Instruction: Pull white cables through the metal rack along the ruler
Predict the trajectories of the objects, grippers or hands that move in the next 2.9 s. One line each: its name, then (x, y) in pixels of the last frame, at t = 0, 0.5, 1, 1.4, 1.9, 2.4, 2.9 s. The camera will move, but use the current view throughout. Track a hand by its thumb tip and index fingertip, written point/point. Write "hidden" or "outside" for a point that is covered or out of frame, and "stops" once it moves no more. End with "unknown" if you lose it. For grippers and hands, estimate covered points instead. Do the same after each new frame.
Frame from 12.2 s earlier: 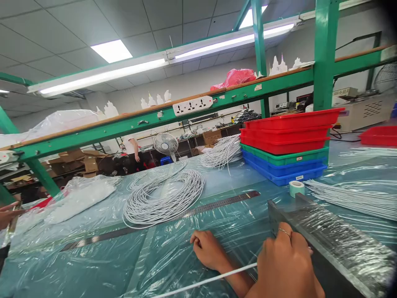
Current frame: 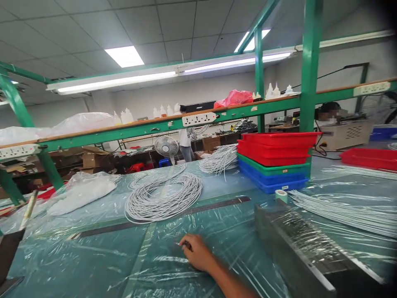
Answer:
single white cable: hidden (174, 260) (209, 248) (209, 253) (202, 257) (208, 258) (208, 257)

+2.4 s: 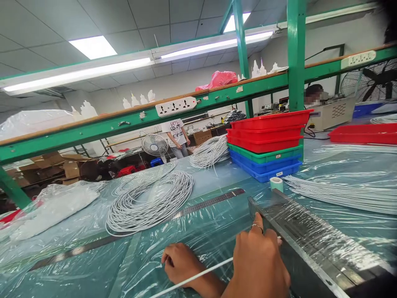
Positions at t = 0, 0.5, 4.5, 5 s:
single white cable: (195, 276) (194, 277) hidden (186, 248)
left hand: (281, 247)/(268, 238) (272, 248)/(268, 253) unknown

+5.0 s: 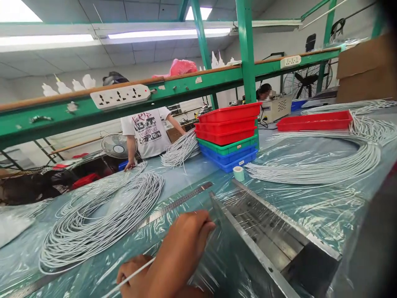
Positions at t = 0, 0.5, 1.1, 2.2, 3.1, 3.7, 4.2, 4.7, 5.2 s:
single white cable: (131, 276) hidden hidden (132, 293) hidden hidden hidden hidden hidden
left hand: (210, 222)/(210, 235) (129, 282)/(135, 266) outside (217, 229)/(224, 235) (225, 235)/(230, 242) (229, 240)/(231, 241) (226, 238)/(233, 239) (229, 241)/(232, 232) (231, 239)/(234, 235)

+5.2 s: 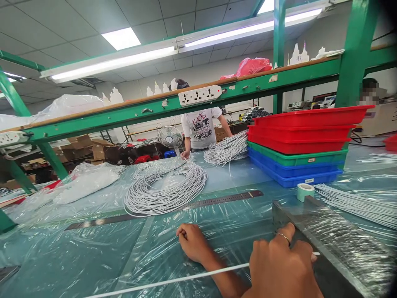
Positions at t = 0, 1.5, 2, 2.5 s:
single white cable: (186, 278) hidden (213, 261) (182, 169)

